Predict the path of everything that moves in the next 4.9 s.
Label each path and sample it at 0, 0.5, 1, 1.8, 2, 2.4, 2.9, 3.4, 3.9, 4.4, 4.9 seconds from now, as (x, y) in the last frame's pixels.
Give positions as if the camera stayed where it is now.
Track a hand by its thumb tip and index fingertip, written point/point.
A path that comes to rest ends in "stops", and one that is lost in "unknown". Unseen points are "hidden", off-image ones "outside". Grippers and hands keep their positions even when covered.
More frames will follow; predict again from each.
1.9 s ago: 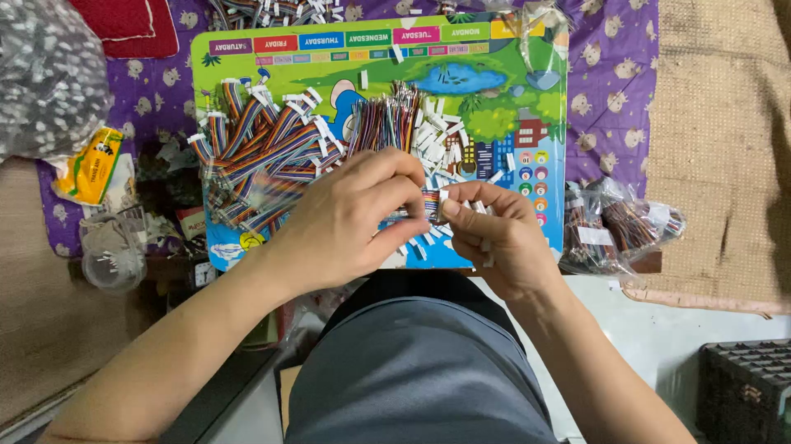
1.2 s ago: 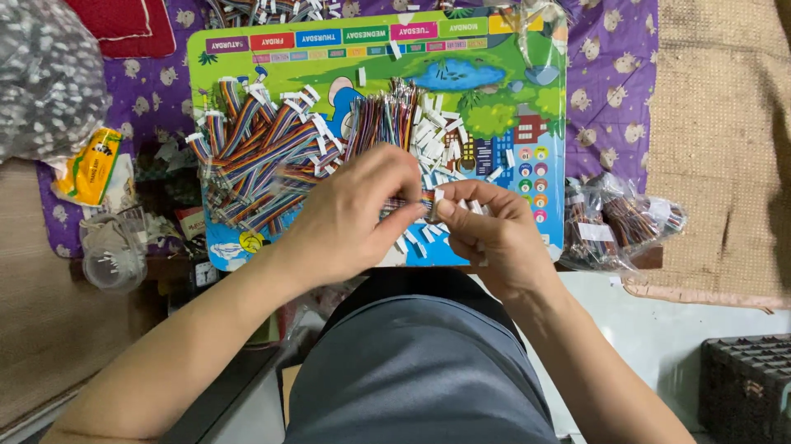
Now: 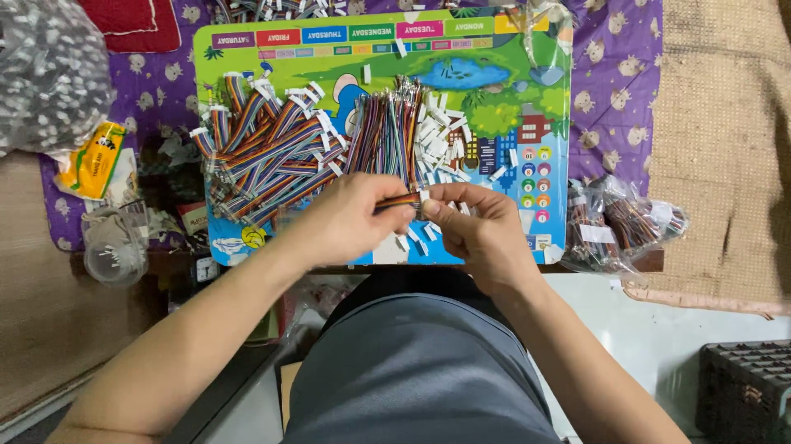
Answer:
rainbow ribbon cable with white connector: (381, 203) (271, 151) stops
rainbow ribbon cable: hidden hidden (415, 132) (436, 133) (428, 142) (411, 151) (432, 134) (404, 185) (419, 251) (422, 258) (414, 264)
handful of white plastic connectors: (466, 212) (469, 230) (443, 210) hidden hidden hidden hidden hidden hidden hidden hidden
left hand: (406, 211)/(408, 225) (413, 208)/(402, 191) (423, 178)/(413, 181) (442, 191)/(437, 219) (446, 192)/(439, 214) (430, 154)/(436, 176) (441, 221)/(435, 231) (398, 117)/(412, 132) (458, 223)/(461, 223) (468, 229)/(463, 238) (466, 224)/(466, 226)
right hand: (426, 206)/(428, 203) (460, 191)/(448, 197) (439, 165)/(424, 189) (434, 218)/(431, 222) (431, 218)/(436, 229) (431, 236)/(438, 248) (442, 237)/(447, 244) (431, 273)/(433, 282) (460, 192)/(465, 226) (446, 184)/(452, 215) (438, 175)/(445, 201)

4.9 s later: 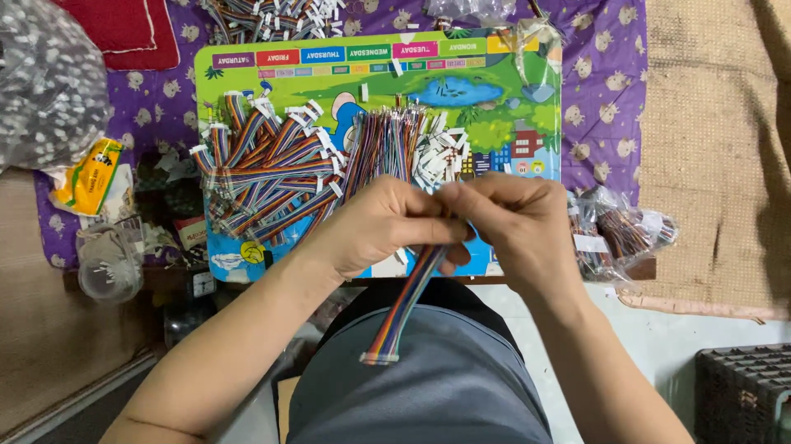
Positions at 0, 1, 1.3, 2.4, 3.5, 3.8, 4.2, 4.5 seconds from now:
rainbow ribbon cable: (418, 277) (403, 215) (403, 217) (386, 263) (370, 257) stops
white plastic connector: hidden hidden hidden (432, 222) (445, 235) (445, 236) stops
handful of white plastic connectors: hidden hidden hidden (473, 253) (501, 263) stops
left hand: (469, 239)/(468, 240) (452, 203)/(457, 219) (452, 205)/(460, 218) (439, 244)/(440, 253) (425, 255)/(426, 263) stops
right hand: (440, 191)/(447, 216) (474, 182)/(466, 193) (469, 187)/(460, 193) (444, 225)/(435, 216) (457, 242)/(444, 229) (456, 244)/(443, 229) (450, 248)/(437, 232) (449, 250)/(437, 234)

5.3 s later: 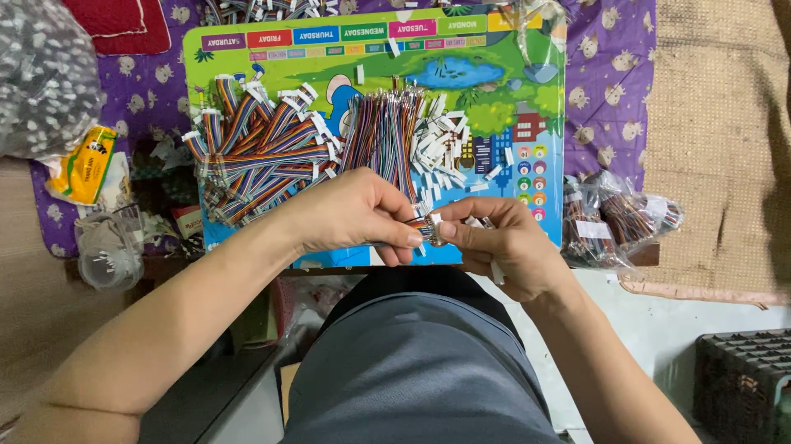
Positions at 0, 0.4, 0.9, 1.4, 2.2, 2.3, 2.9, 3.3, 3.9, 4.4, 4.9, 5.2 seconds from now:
rainbow ribbon cable: (371, 242) (371, 241) (389, 217) (387, 215) (382, 219) (381, 219) (380, 219) (391, 226) (388, 216) (385, 206) (381, 205) (377, 223)
white plastic connector: (436, 224) (433, 224) (432, 221) (425, 222) (431, 221) (430, 220) (431, 214) (426, 213) (428, 210) (428, 212) (427, 210) (436, 211)
handful of white plastic connectors: (489, 247) (485, 246) (471, 229) (465, 231) (472, 248) (474, 247) (474, 244) (468, 245) (467, 244) (470, 250) (468, 249) (482, 264)
left hand: (414, 243)/(420, 245) (413, 240)/(418, 245) (413, 237)/(420, 245) (414, 233)/(414, 246) (414, 228)/(410, 247) (416, 227)/(414, 249) (414, 225)/(422, 243) (418, 231)/(414, 244) (412, 219)/(412, 231) (413, 213)/(412, 222) (413, 213)/(415, 226) (410, 185)/(423, 181)
right hand: (441, 232)/(435, 222) (439, 233)/(436, 223) (433, 230)/(434, 223) (426, 232)/(427, 225) (432, 231)/(433, 225) (431, 229)/(432, 224) (432, 223)/(432, 213) (431, 220)/(430, 212) (429, 215)/(428, 209) (430, 221)/(429, 215) (429, 220)/(429, 215) (441, 217)/(433, 209)

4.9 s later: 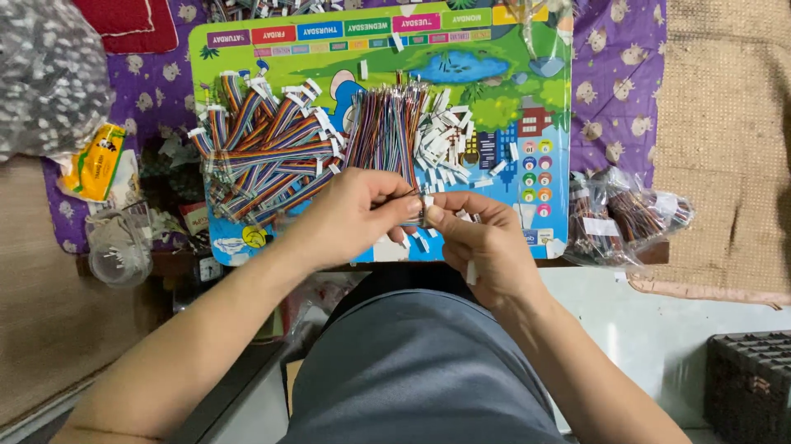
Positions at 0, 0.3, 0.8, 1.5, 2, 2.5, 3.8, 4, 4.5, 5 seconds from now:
rainbow ribbon cable: (383, 200) (378, 217) (378, 226) (373, 240) (382, 204) (374, 224) (271, 138) stops
rainbow ribbon cable: hidden hidden hidden hidden hidden hidden (401, 151) (400, 153) (409, 155) (422, 153)
white plastic connector: (429, 205) (438, 206) (438, 207) (439, 217) (429, 214) (419, 211) (301, 95) stops
handful of white plastic connectors: (470, 244) (484, 259) (482, 260) (484, 266) (474, 236) (462, 225) hidden hidden hidden hidden
left hand: (414, 207)/(416, 220) (410, 178)/(424, 175) (414, 199)/(428, 198) (421, 212)/(408, 223) (417, 208)/(402, 226) (396, 210)/(405, 214) (391, 194)/(392, 197) (394, 193)/(394, 196) (409, 183)/(418, 182) (423, 162)/(425, 169)
right hand: (430, 215)/(431, 210) (442, 211)/(435, 204) (441, 214)/(436, 205) (443, 220)/(434, 210) (430, 222)/(432, 213) (420, 220)/(420, 212) (406, 191)/(418, 182) (404, 188)/(412, 186) (417, 181)/(410, 184) (438, 198)/(435, 201)

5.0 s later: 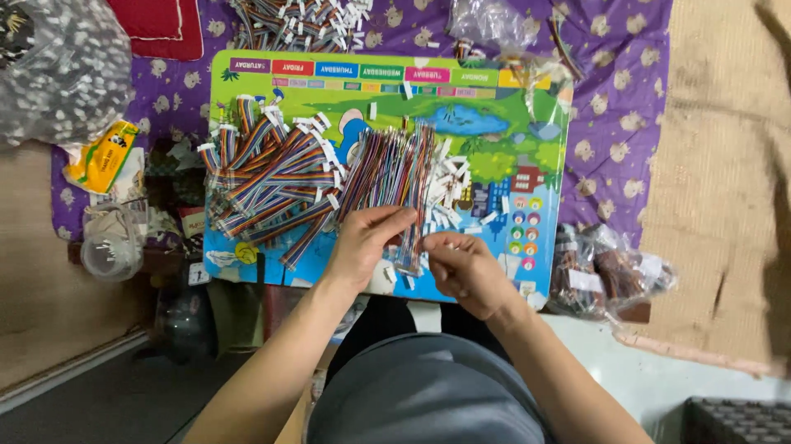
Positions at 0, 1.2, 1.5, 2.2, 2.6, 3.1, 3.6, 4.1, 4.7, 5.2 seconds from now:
rainbow ribbon cable: (417, 200) (398, 180) (385, 194) (374, 286) (365, 300) (388, 245) (363, 260) (375, 273) (358, 270) (332, 286)
handful of white plastic connectors: hidden hidden hidden hidden (436, 298) (432, 295) (425, 261) (432, 266) (432, 266) (442, 280)
left hand: (416, 209)/(417, 215) (408, 241)/(409, 255) (393, 206)/(409, 208) (413, 265)/(416, 273) (407, 272)/(408, 288) (405, 251)/(405, 265) (393, 263)/(395, 276) (398, 280)/(396, 292) (393, 290)/(389, 298) (382, 292)/(381, 299)
right hand: (427, 244)/(424, 246) (401, 261)/(395, 275) (393, 271)/(395, 294) (410, 228)/(403, 238) (406, 233)/(406, 262) (419, 236)/(414, 251) (427, 248)/(407, 226) (418, 255)/(415, 230) (404, 277)/(404, 255) (417, 282)/(411, 268)

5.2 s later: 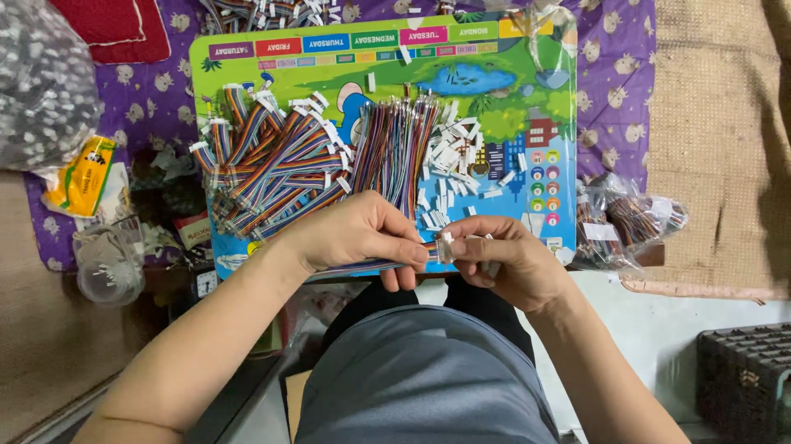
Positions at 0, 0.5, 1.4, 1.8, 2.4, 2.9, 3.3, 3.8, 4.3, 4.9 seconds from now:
rainbow ribbon cable: (368, 265) (374, 264) (404, 230) (394, 244) (400, 225) (401, 222) (400, 221) (389, 218) (328, 216) (276, 178)
white plastic connector: (446, 245) (446, 246) (444, 232) (443, 232) (446, 229) (437, 231) (442, 223) (449, 218) (437, 220) (328, 181)
handful of white plastic connectors: (480, 243) (483, 245) (484, 238) (486, 236) (489, 233) (476, 239) (483, 234) (492, 228) (481, 231) hidden
left hand: (425, 262)/(424, 270) (426, 261)/(424, 272) (427, 246)/(430, 253) (426, 232)/(431, 240) (427, 233)/(433, 250) (423, 228)/(426, 251) (422, 228)/(421, 245) (434, 224)/(431, 219) (434, 230)/(420, 235) (411, 220)/(391, 228)
right hand: (454, 249)/(445, 236) (453, 255)/(447, 236) (443, 240)/(448, 232) (447, 239)/(450, 231) (450, 234)/(452, 227) (435, 236)/(437, 232) (445, 230)/(448, 222) (456, 224)/(453, 217) (443, 229)/(441, 224) (468, 208)/(457, 215)

